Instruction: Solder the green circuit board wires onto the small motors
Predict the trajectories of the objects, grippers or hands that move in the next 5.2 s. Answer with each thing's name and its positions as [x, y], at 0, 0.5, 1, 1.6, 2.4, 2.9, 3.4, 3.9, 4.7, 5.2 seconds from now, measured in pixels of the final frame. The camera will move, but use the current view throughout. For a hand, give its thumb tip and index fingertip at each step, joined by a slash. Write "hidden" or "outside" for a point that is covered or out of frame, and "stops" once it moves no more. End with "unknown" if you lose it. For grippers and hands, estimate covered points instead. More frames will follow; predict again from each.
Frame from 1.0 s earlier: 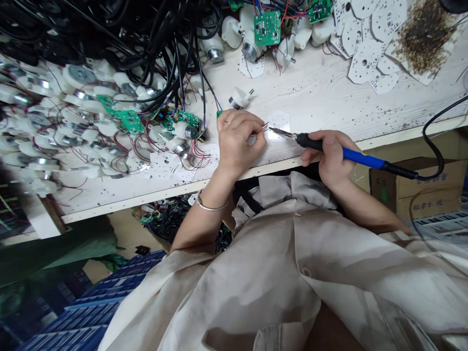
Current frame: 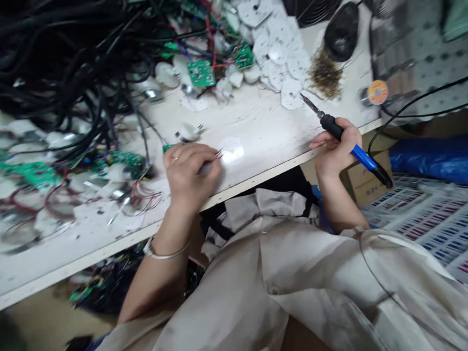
blue and black soldering iron: [349, 143] [361, 123] [359, 121] [309, 154] [289, 158] [289, 156] [296, 158] [297, 161] [299, 123] [284, 143]
white LED plate: [231, 150] [231, 150] [231, 150] [231, 150] [231, 150] [231, 150] [231, 150] [231, 150] [192, 185] [195, 188]
white LED plate: hidden hidden hidden hidden hidden hidden hidden hidden [281, 110] [261, 144]
green circuit board with cable: [168, 149] [168, 149] [168, 149] [168, 149] [168, 149] [168, 149] [168, 149] [181, 150] [154, 159] [155, 160]
green circuit board with cable: [201, 73] [201, 73] [201, 73] [201, 73] [201, 73] [201, 73] [201, 73] [201, 73] [201, 73] [189, 103]
small motor with white cap: [186, 133] [186, 133] [186, 133] [186, 133] [186, 133] [186, 133] [186, 133] [186, 133] [180, 162] hidden
left hand: [219, 156]/[220, 161] [223, 155]/[221, 161] [222, 156]/[221, 161] [221, 158]/[222, 163] [219, 157]/[221, 164] [218, 157]/[220, 164] [219, 157]/[220, 164] [225, 161]/[224, 156] [183, 180]/[184, 178] [206, 83]/[202, 76]
right hand: [356, 127]/[334, 121] [368, 102]/[352, 99] [368, 99]/[351, 98] [305, 136]/[286, 143] [277, 143]/[263, 152] [276, 142]/[263, 151] [286, 143]/[270, 148] [287, 148]/[270, 149] [286, 127]/[284, 103] [269, 153]/[271, 130]

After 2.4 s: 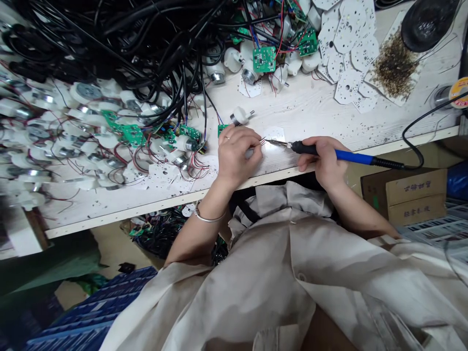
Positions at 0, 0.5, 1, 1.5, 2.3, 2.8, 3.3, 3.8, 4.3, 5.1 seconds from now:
blue and black soldering iron: [331, 153] [331, 152] [339, 155] [339, 158] [347, 119] [326, 138] [308, 143] [305, 143] [309, 151] [333, 167]
white LED plate: [273, 139] [273, 139] [273, 139] [273, 139] [235, 164] [236, 167] hidden hidden hidden hidden
white LED plate: hidden hidden hidden hidden [323, 105] [294, 137] [285, 141] [286, 137] [279, 135] [275, 139]
green circuit board with cable: [222, 130] [222, 130] [222, 130] [229, 130] [208, 135] stops
green circuit board with cable: [264, 59] [264, 59] [264, 59] [264, 59] [264, 59] [245, 88] [230, 113] [234, 111] [240, 111] [239, 116]
small motor with white cap: [240, 116] [240, 116] [240, 116] [240, 116] [227, 142] hidden hidden hidden hidden hidden
left hand: [258, 143]/[258, 149] [257, 143]/[258, 150] [258, 143]/[258, 150] [262, 147]/[263, 143] [226, 158]/[227, 157] [260, 69]/[257, 62] [243, 133]/[244, 135] [262, 135]/[261, 142] [267, 134]/[263, 138] [265, 142]/[264, 150]
right hand: [323, 136]/[303, 144] [323, 135]/[303, 143] [333, 137]/[312, 141] [332, 143]/[311, 142] [332, 121]/[335, 96] [308, 146]/[316, 123] [304, 149]/[291, 131] [301, 144]/[290, 128] [290, 154]/[288, 132] [325, 154]/[307, 153]

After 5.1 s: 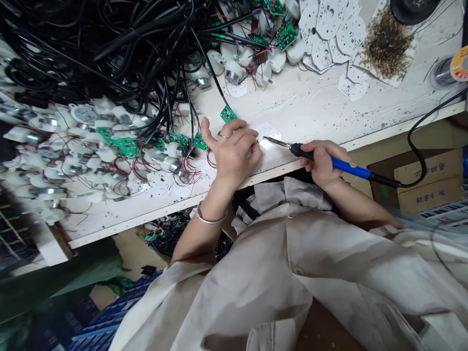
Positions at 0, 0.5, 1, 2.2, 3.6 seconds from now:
blue and black soldering iron: [326, 160] [320, 158] [322, 153] [321, 147] [295, 154]
right hand: [317, 148]/[300, 147] [305, 146]/[291, 149] [308, 139]/[293, 145] [308, 132]/[292, 140] [287, 160]/[280, 144]

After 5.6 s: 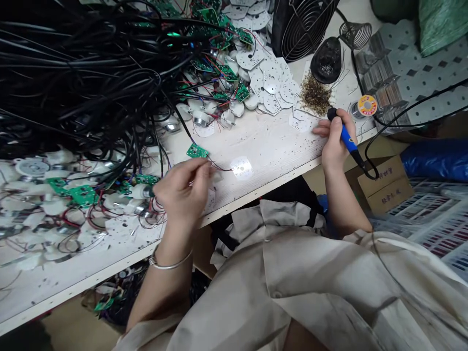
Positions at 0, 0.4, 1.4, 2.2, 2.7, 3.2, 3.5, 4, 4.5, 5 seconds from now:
blue and black soldering iron: [341, 130] [337, 127] [291, 174] [293, 174] [288, 178] [346, 151] [353, 138] [353, 140] [299, 175] [292, 174]
left hand: [206, 165]/[208, 162] [228, 172]/[231, 173] [233, 176]/[235, 180] [233, 174]/[235, 178] [186, 208]/[188, 200] [193, 188]/[194, 185] [209, 171]/[210, 166] [236, 172]/[237, 171] [237, 172]/[240, 174] [235, 171]/[240, 174]
right hand: [338, 119]/[334, 108] [332, 117]/[329, 110] [277, 166]/[270, 170] [281, 164]/[271, 167] [279, 176]/[272, 164] [345, 139]/[333, 130] [356, 122]/[343, 121] [360, 122]/[346, 125] [287, 164]/[277, 169] [280, 164]/[272, 168]

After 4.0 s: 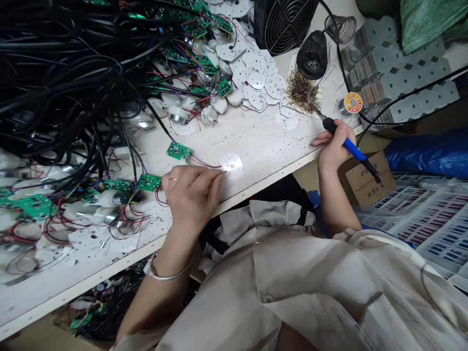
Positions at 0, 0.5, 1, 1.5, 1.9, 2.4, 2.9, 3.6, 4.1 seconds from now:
blue and black soldering iron: [342, 138] [288, 175] [281, 174] [285, 173] [287, 174] [282, 174] [292, 171] [313, 129] [274, 160]
white LED plate: [232, 165] [232, 165] [232, 165] [232, 165] [232, 165] [232, 165] [232, 165] [232, 165] [172, 213]
white LED plate: [287, 118] [287, 118] [287, 118] [287, 118] [287, 118] [287, 118] [287, 118] [287, 118] [258, 146]
green circuit board with cable: [178, 151] [178, 151] [178, 151] [178, 151] [178, 151] [178, 151] [178, 151] [178, 151] [160, 158]
small motor with white cap: [180, 167] [180, 167] [180, 167] [180, 167] [180, 167] [180, 167] [180, 167] [180, 167] [158, 195]
left hand: [222, 173]/[223, 172] [224, 173]/[227, 175] [222, 171]/[227, 174] [222, 172]/[228, 174] [223, 171]/[227, 174] [223, 171]/[228, 173] [223, 171]/[227, 172] [214, 181]/[216, 183] [156, 210]/[165, 209]
right hand: [349, 120]/[335, 123] [275, 165]/[266, 169] [268, 164]/[260, 168] [274, 161]/[262, 166] [277, 162]/[265, 166] [268, 164]/[260, 169] [282, 160]/[266, 162] [300, 133]/[302, 114] [267, 162]/[260, 148]

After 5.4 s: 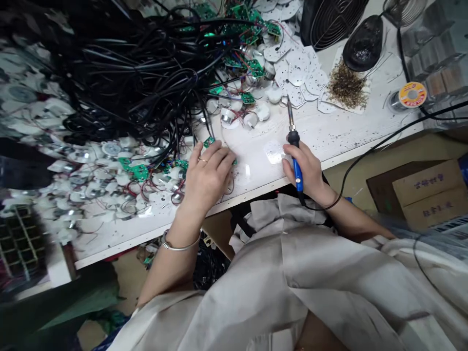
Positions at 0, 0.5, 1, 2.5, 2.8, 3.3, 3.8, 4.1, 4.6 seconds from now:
blue and black soldering iron: [295, 160] [293, 163] [372, 138] [403, 147] [331, 165] [286, 169] [285, 175] [317, 177] [316, 176]
white LED plate: [275, 152] [274, 154] [275, 151] [275, 151] [275, 151] [273, 159] [268, 165] stops
green circuit board with cable: hidden [257, 134] [239, 147] [227, 163] [224, 166] [228, 163] [231, 159] [236, 159] hidden
left hand: [232, 166]/[238, 159] [261, 140]/[255, 135] [237, 149]/[236, 142] [210, 162]/[224, 162] [216, 169]/[225, 162] [230, 162]/[232, 156] [259, 164]/[260, 166] [259, 168]/[261, 171] [256, 167]/[260, 171]
right hand: [284, 160]/[280, 148] [283, 160]/[275, 150] [365, 129]/[364, 114] [412, 129]/[397, 123] [322, 164]/[323, 148] [277, 171]/[270, 158] [274, 175]/[268, 162] [307, 166]/[299, 162] [306, 165]/[294, 170]

